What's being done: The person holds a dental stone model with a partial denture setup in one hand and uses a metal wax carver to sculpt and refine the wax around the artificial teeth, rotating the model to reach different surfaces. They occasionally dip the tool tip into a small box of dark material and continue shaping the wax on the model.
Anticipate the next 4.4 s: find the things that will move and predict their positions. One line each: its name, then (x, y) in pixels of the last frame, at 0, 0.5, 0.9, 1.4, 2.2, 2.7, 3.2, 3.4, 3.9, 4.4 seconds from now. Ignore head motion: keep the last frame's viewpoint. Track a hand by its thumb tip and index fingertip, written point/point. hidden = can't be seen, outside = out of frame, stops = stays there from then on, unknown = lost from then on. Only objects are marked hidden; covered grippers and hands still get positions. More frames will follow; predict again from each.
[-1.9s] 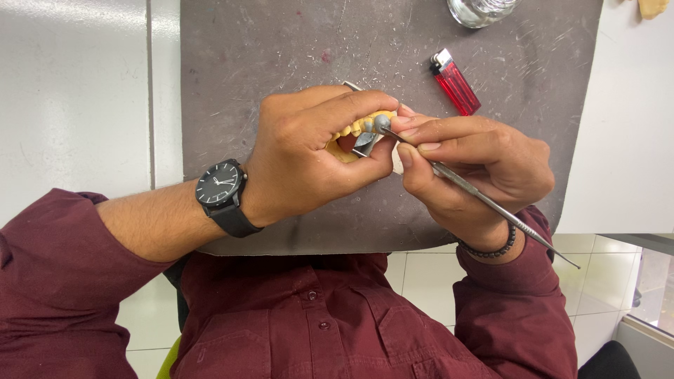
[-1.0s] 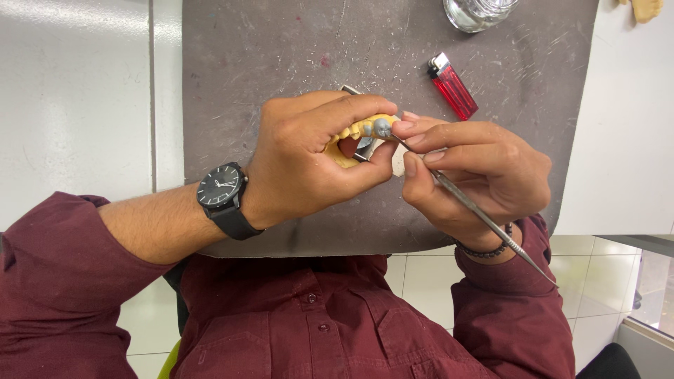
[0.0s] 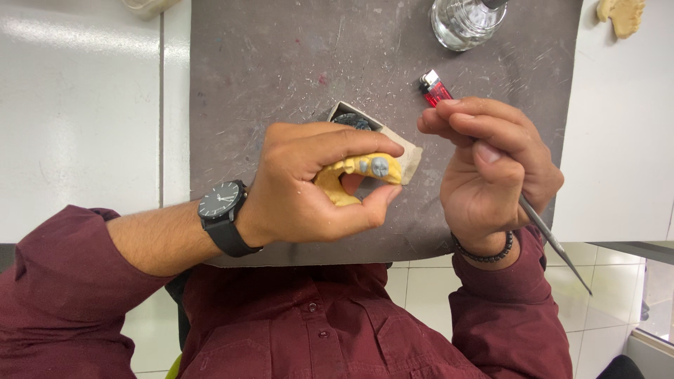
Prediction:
yellow dental model with blue wax teeth: (356, 175) (368, 234) (361, 160) (366, 152) (370, 162) stops
metal wax carver: (527, 207) (537, 202) (501, 181) (493, 186) (478, 223) (483, 224) (483, 226) (488, 224) (488, 226) (478, 231)
left hand: (390, 189)/(395, 150) (395, 252)/(415, 203) (391, 179)/(399, 128) (384, 151)/(392, 113) (383, 172)/(391, 124) (384, 170)/(393, 126) (383, 171)/(395, 128) (384, 171)/(395, 130) (385, 171)/(396, 132) (392, 175)/(393, 131)
right hand: (494, 146)/(468, 111) (541, 152)/(473, 136) (453, 138)/(466, 124) (438, 159)/(448, 143) (410, 173)/(445, 173) (410, 172)/(441, 172) (412, 171)/(440, 175) (418, 171)/(448, 173) (418, 171)/(447, 175) (413, 189)/(446, 182)

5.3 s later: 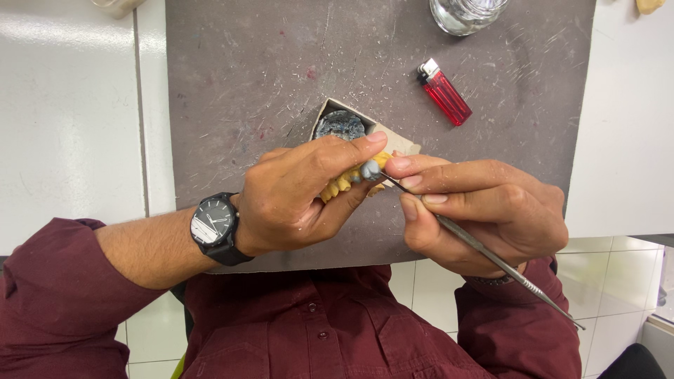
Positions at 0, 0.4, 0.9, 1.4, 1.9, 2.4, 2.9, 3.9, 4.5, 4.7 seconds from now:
yellow dental model with blue wax teeth: (356, 176) (355, 176) (356, 176) (357, 176) (356, 176) (352, 174) (353, 174) (347, 174) (347, 122) (356, 78)
metal wax carver: (479, 247) (476, 249) (479, 246) (484, 246) (483, 248) (463, 246) (466, 246) (458, 240) (435, 201) (511, 193)
left hand: (379, 183)/(375, 140) (379, 183)/(377, 137) (383, 181)/(380, 135) (381, 182)/(379, 137) (374, 179)/(376, 134) (368, 176)/(363, 136) (370, 175)/(365, 137) (373, 175)/(370, 131) (359, 118)/(352, 95) (378, 69)/(368, 36)
right hand: (404, 187)/(438, 191) (403, 190)/(440, 191) (408, 189)/(440, 191) (409, 188)/(444, 191) (412, 196)/(443, 193) (399, 199)/(435, 195) (398, 190)/(433, 195) (397, 199)/(421, 188) (373, 143)/(397, 142) (424, 122)/(453, 118)

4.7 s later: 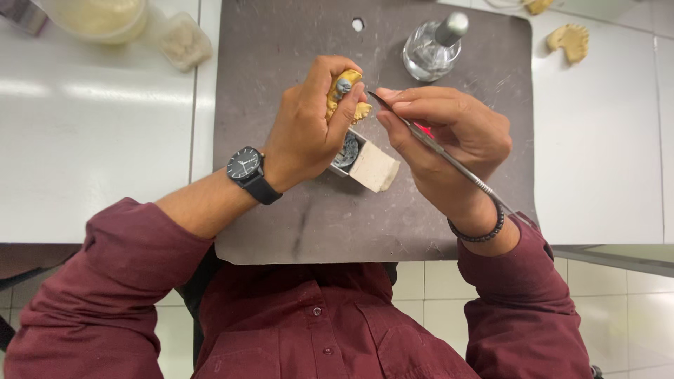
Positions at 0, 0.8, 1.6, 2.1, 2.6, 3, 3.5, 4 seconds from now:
metal wax carver: (447, 157) (419, 153) stops
right hand: (388, 117)/(403, 110) (367, 104)/(383, 107) (365, 99)/(377, 105) (365, 104)/(378, 107) stops

